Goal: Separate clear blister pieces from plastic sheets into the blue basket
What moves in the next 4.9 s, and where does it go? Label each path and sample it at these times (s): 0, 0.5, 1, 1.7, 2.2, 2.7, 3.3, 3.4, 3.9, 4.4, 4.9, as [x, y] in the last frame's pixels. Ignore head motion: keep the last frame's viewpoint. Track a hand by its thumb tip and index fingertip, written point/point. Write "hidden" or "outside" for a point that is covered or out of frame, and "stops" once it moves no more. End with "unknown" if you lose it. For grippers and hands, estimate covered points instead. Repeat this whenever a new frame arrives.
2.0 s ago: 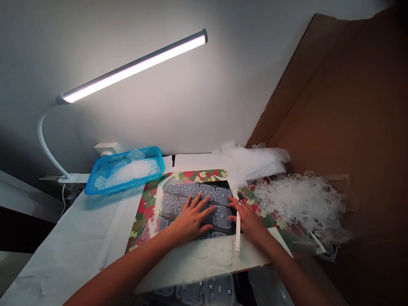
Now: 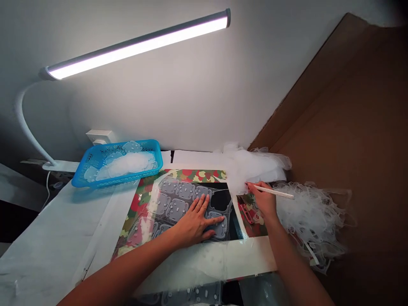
clear plastic blister sheet: [187, 223] [190, 225] [191, 223] [189, 231] [190, 229] [191, 227] [190, 227] [192, 227] [183, 231] [185, 230] [187, 230]
white pen-shaped tool: [271, 191] [258, 193] [244, 184] [249, 197] [217, 204] [215, 207] [266, 176] [251, 176] [193, 199] [191, 210] [234, 172]
clear blister piece: [238, 184] [217, 204] [217, 206] hidden hidden hidden hidden hidden hidden hidden hidden
stack of clear blister pieces: [201, 192] [201, 192] [201, 192] [201, 192] [198, 196] [197, 196] [237, 177] [231, 172] [224, 172] [216, 172] [210, 172]
left hand: [214, 232]/[224, 218] [222, 205]/[218, 201] [219, 208]/[216, 203] unknown
right hand: [246, 183]/[248, 191] [235, 190]/[234, 194] [224, 187]/[230, 190] [227, 193]/[229, 193] [202, 204]/[205, 207] [203, 205]/[206, 210] [248, 167]/[251, 174] [236, 169]/[238, 174] [182, 201]/[185, 204] [180, 204]/[177, 206] [218, 167]/[224, 172]

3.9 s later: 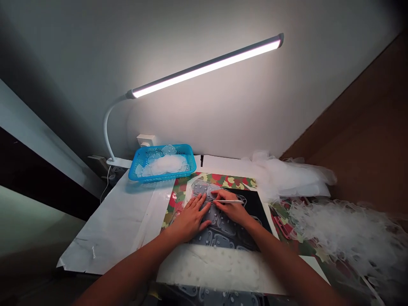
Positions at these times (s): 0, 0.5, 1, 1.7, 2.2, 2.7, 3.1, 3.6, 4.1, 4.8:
clear plastic blister sheet: [217, 231] [218, 231] [220, 231] [210, 233] [208, 235] [209, 237] [215, 232] [214, 232] [213, 242] [222, 242]
white pen-shaped tool: [228, 201] [224, 213] [270, 180] [211, 196] [211, 193] [209, 201] [260, 169] [246, 180] [254, 207] [280, 202]
stack of clear blister pieces: [256, 179] [249, 178] [242, 178] hidden hidden hidden [234, 169] [215, 185] [205, 200] [203, 198]
left hand: [211, 222]/[212, 204] [210, 222]/[213, 206] [210, 223]/[213, 208] [199, 213]/[196, 197] [200, 214]/[198, 198] [199, 213]/[198, 200] [198, 212]/[198, 202] [194, 192]/[199, 185] [195, 193]/[201, 192] [183, 184]/[198, 189]
right hand: [216, 202]/[220, 206] [214, 205]/[211, 206] [252, 174]/[258, 179] [202, 190]/[202, 193] [198, 194]/[203, 197] [198, 198]/[200, 202] [239, 163]/[248, 169] [228, 178]/[234, 182] [233, 208]/[239, 213] [255, 196]/[261, 202]

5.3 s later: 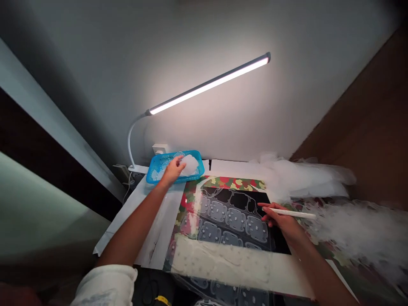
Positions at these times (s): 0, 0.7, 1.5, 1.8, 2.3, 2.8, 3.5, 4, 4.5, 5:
clear plastic blister sheet: [229, 236] [229, 225] [231, 228] [230, 225] [228, 227] [223, 226] [230, 229] [230, 229] [227, 232] [225, 233]
white pen-shaped tool: [290, 213] [296, 206] [280, 225] [273, 237] [349, 204] [278, 197] [252, 212] [252, 219] [311, 197] [323, 185]
stack of clear blister pieces: [256, 229] [256, 229] [256, 210] [255, 208] [299, 190] hidden hidden hidden [271, 189] [277, 186]
left hand: [189, 163]/[187, 159] [214, 182]/[217, 182] [247, 238]/[253, 223] [246, 237]/[253, 223] [247, 236]/[253, 223] [272, 247]/[270, 247] [230, 228]/[233, 214] [230, 228]/[234, 215] [230, 230]/[235, 217] [231, 227]/[235, 218]
right hand: [263, 208]/[265, 213] [277, 194]/[281, 201] [261, 220]/[265, 226] [261, 218]/[257, 218] [312, 190]/[320, 200] [263, 188]/[259, 186] [237, 211]/[242, 215] [238, 214]/[239, 219] [279, 187]/[289, 195] [288, 179]/[301, 184]

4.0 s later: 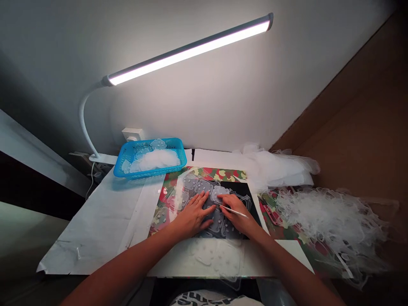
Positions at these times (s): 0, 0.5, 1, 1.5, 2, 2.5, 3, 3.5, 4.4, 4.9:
clear plastic blister sheet: [212, 223] [208, 226] [206, 229] [208, 240] [208, 240] [208, 240] [208, 240] [208, 231] [205, 227] [208, 226]
white pen-shaped tool: [233, 212] [288, 189] [300, 178] [250, 192] [252, 206] [270, 206] [263, 218] [291, 205] [219, 198] [231, 188]
stack of clear blister pieces: hidden [254, 183] [260, 181] [213, 206] [204, 210] [215, 205] [219, 215] [143, 162] hidden hidden
left hand: [211, 222]/[216, 208] [211, 223]/[217, 210] [212, 221]/[217, 212] [199, 220]/[216, 200] [197, 189]/[217, 197] [195, 186]/[216, 197] [216, 208]/[210, 201] [158, 159]/[154, 152] [200, 215]/[203, 199] [199, 215]/[202, 202]
right hand: [220, 207]/[221, 212] [261, 179]/[268, 186] [270, 172]/[280, 177] [231, 192]/[236, 196] [230, 205]/[237, 211] [251, 197]/[255, 203] [243, 215]/[245, 220] [264, 195]/[267, 198] [205, 197]/[208, 202] [218, 185]/[218, 188]

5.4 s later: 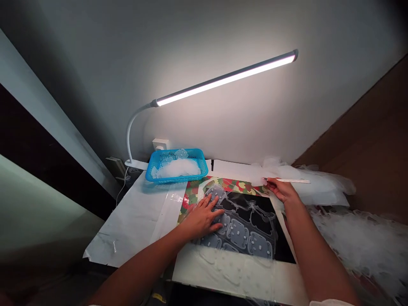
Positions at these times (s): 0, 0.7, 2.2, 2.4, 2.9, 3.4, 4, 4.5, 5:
clear plastic blister sheet: [231, 238] [221, 241] [238, 240] [243, 238] [260, 247] stops
white pen-shaped tool: [288, 180] [223, 194] [331, 193] [315, 208] [317, 225] [335, 237] [333, 236] [336, 239] [300, 241]
stack of clear blister pieces: [258, 178] hidden [285, 177] [261, 199] [262, 213] [270, 223] [267, 223] [264, 224] hidden
left hand: [221, 227]/[224, 212] [208, 212]/[212, 202] [235, 209]/[231, 196] [238, 190]/[233, 194] [257, 208]/[260, 202] [268, 217]/[269, 206] [267, 217]/[265, 204] [266, 228]/[262, 206] [208, 178]/[210, 172]
right hand: [266, 174]/[276, 178] [213, 198]/[216, 201] [293, 176]/[295, 186] [288, 199]/[291, 207] [287, 214]/[292, 223] [297, 222]/[300, 231] [294, 222]/[297, 230] [295, 223]/[300, 234] [271, 234]/[270, 238]

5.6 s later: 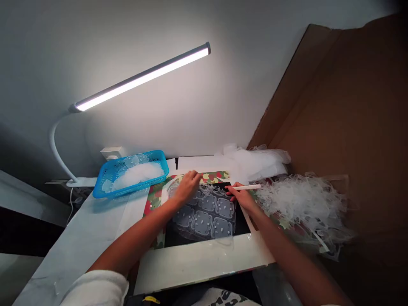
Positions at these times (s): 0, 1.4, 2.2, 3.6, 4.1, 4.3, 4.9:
clear plastic blister sheet: [201, 212] [197, 209] [194, 212] [191, 218] [184, 220] stops
white pen-shaped tool: [244, 188] [288, 198] [298, 189] [274, 184] [246, 200] [252, 203] [260, 209]
stack of clear blister pieces: [224, 207] [252, 192] [259, 179] [244, 179] [208, 209] [210, 213] [211, 218]
left hand: [199, 183]/[203, 183] [213, 232]/[226, 223] [234, 221]/[238, 211] [201, 233]/[208, 218] [193, 192]/[214, 196] [191, 198]/[213, 199] [198, 204]/[212, 199]
right hand: [227, 187]/[232, 190] [261, 190]/[263, 196] [272, 178]/[277, 184] [254, 176]/[258, 183] [225, 202]/[230, 207] [227, 204]/[232, 209] [231, 206]/[236, 212]

